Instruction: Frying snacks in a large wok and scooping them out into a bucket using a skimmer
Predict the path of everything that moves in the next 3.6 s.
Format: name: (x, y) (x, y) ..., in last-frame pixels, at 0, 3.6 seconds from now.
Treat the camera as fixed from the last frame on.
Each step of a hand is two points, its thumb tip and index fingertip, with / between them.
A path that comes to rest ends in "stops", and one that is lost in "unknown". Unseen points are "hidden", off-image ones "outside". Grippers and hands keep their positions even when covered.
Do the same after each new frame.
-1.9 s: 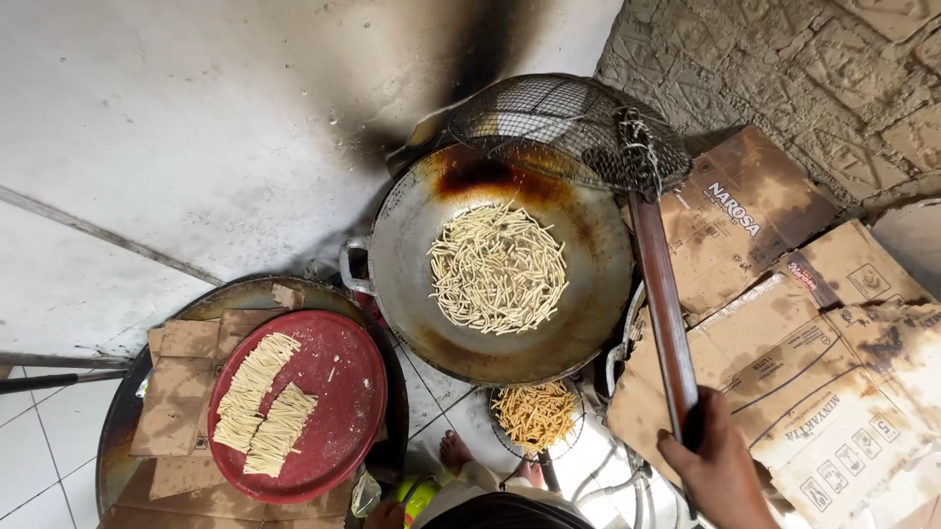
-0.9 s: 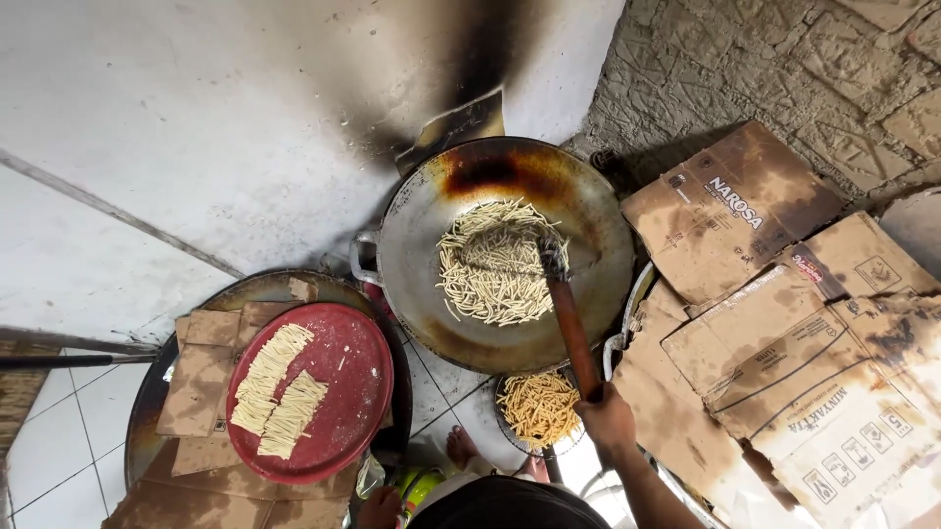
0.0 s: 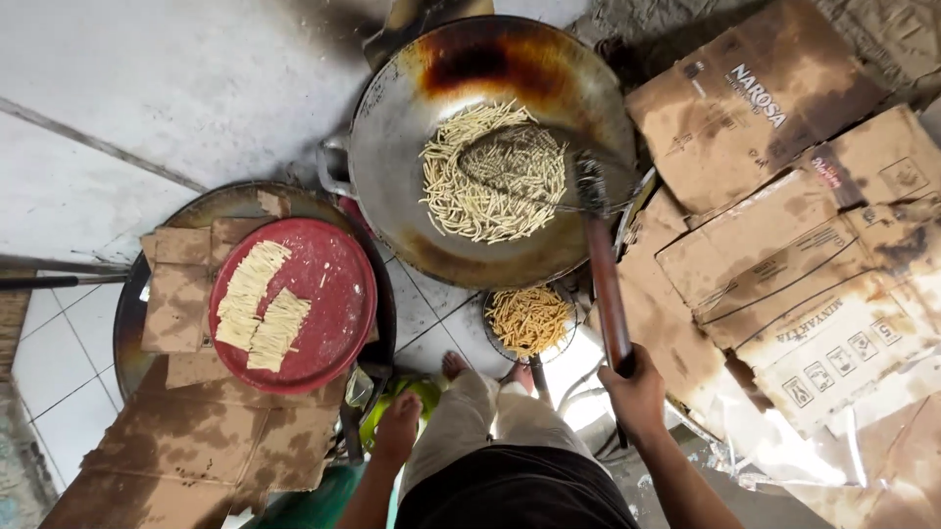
wire skimmer with reddish wooden handle: (591, 188) (436, 373)
dark mesh skimmer with dark handle: (534, 360) outside
batch of golden fried snack sticks: (526, 319) outside
left hand: (420, 408)/(421, 400) outside
right hand: (603, 372)/(614, 351) outside

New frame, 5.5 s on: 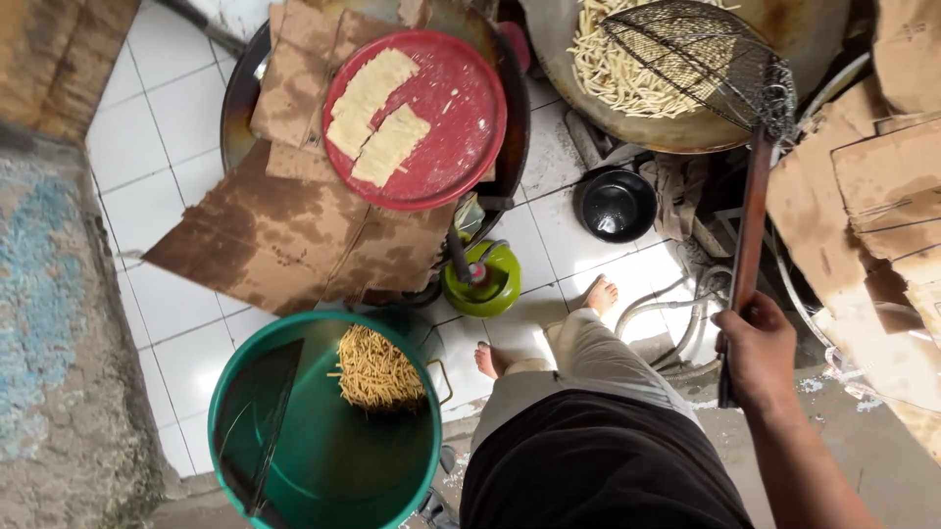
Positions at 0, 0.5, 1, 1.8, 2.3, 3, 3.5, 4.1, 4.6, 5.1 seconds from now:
wire skimmer with reddish wooden handle: (770, 106) (839, 9) outside outside outside outside outside outside outside outside
batch of pale frying snack sticks: (647, 56) (647, 56) (647, 56) (644, 53) (656, 21) (669, 16) (674, 18) (652, 33) (663, 16) outside
right hand: (719, 315)/(726, 296) (784, 186)/(792, 176) (793, 115)/(798, 110) (721, 76)/(727, 72) (732, 79)/(731, 79) (718, 97)/(705, 105) (709, 84)/(709, 85) (753, 21)/(763, 21) (792, 97)/(807, 78) (761, 66)/(768, 63)

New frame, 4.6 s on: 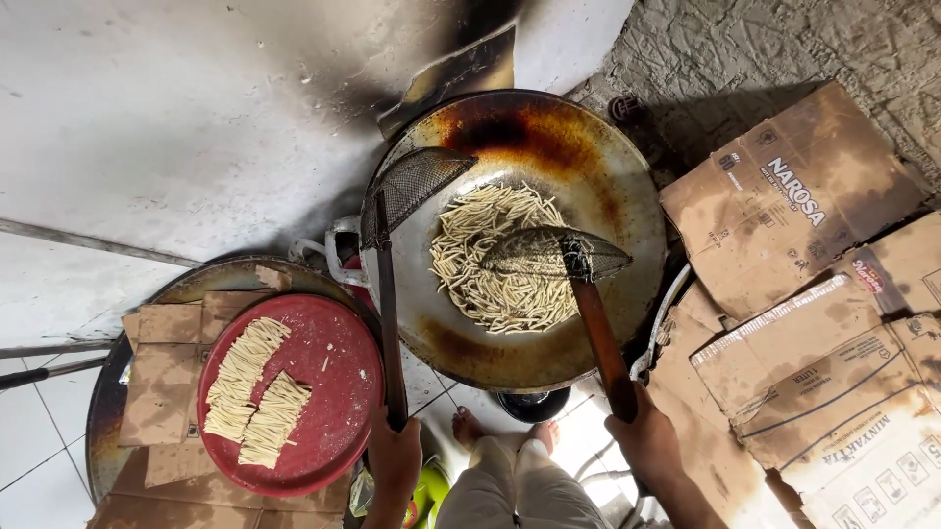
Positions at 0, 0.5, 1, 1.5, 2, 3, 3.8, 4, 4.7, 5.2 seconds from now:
wire skimmer with reddish wooden handle: (576, 262) (555, 245) (581, 283) (674, 269) (625, 358) (618, 357) (611, 364) (617, 369) (641, 352) (629, 349)
dark mesh skimmer with dark handle: (382, 232) (381, 239) (390, 254) (383, 187) (393, 315) (394, 349) stops
batch of pale frying snack sticks: (504, 259) (508, 240) (502, 247) (508, 255) stops
left hand: (413, 422)/(405, 414) (410, 432)/(403, 424) (415, 453)/(407, 441) (414, 482)/(401, 468) (401, 522)/(399, 518) outside/(398, 526) outside outside outside/(387, 520) outside/(383, 528)
right hand: (614, 421)/(628, 377) (580, 381)/(592, 355) (600, 427)/(619, 393) (666, 499)/(691, 489) outside/(664, 513) outside/(631, 526) outside outside (648, 510)/(647, 506) (646, 513)/(646, 510)

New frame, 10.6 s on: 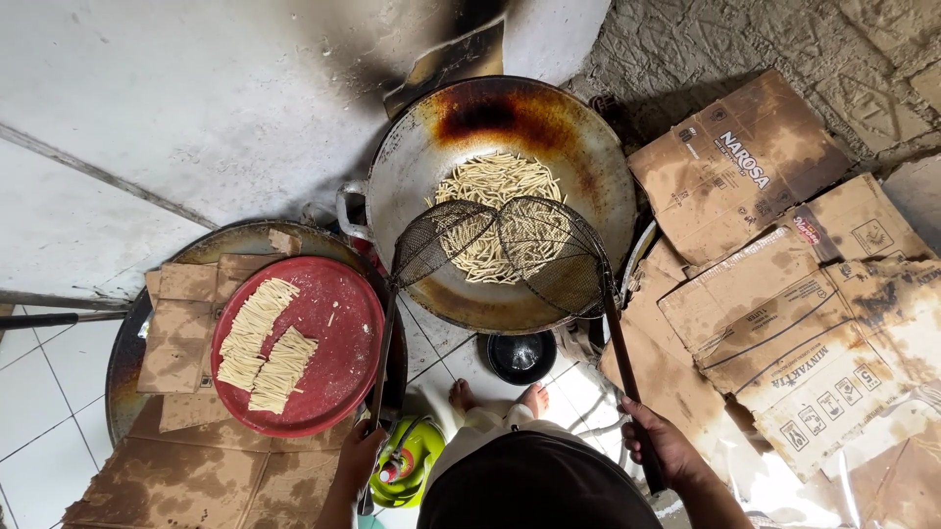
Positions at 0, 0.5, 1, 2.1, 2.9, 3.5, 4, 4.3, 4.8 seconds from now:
wire skimmer with reddish wooden handle: (603, 273) (603, 274) (602, 273) (603, 271) (603, 273) (603, 272) (611, 270) (620, 263) (566, 264)
dark mesh skimmer with dark handle: (396, 275) (394, 275) (393, 275) (393, 276) (393, 275) (394, 276) (403, 277) (401, 271) (365, 240)
left hand: (382, 435)/(384, 436) (381, 436)/(383, 433) (381, 437)/(382, 437) (379, 438)/(381, 437) (379, 437)/(382, 435) (383, 437)/(384, 437) (396, 431)/(399, 431) (415, 427)/(415, 423) (416, 430)/(415, 434)
right hand: (624, 399)/(621, 409) (626, 396)/(621, 407) (627, 394)/(621, 405) (628, 394)/(623, 405) (625, 399)/(621, 405) (622, 400)/(626, 408) (626, 400)/(624, 399) (632, 395)/(630, 392) (618, 375)/(617, 361)

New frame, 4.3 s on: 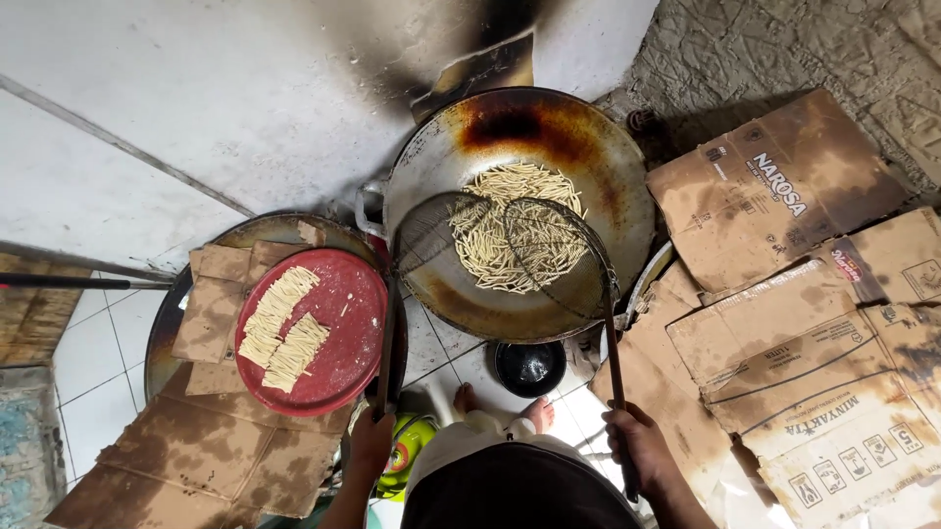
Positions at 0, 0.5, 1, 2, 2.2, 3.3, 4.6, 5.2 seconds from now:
wire skimmer with reddish wooden handle: (607, 279) (550, 275) (509, 214) (531, 180) (542, 146) (535, 147) (555, 151) (587, 175)
dark mesh skimmer with dark handle: (394, 267) (358, 235) (342, 202) (361, 174) (357, 168) (360, 199) (419, 161) (432, 191)
batch of pale frying snack sticks: (518, 226) (516, 223) (514, 222) (517, 228) (517, 227) (521, 233) (524, 249) (518, 261)
left hand: (387, 418)/(391, 415) (383, 420)/(382, 424) (368, 402)/(368, 397) (367, 356)/(366, 357) (364, 356)/(363, 357) (355, 380)/(354, 375) (408, 287)/(403, 289) (429, 306)/(419, 313)
right hand: (604, 416)/(604, 412) (588, 392)/(592, 378) (517, 308)/(522, 305) (540, 285)/(554, 279) (539, 247)/(551, 243) (542, 244)/(553, 240) (568, 248)/(586, 240) (599, 274)/(610, 268)

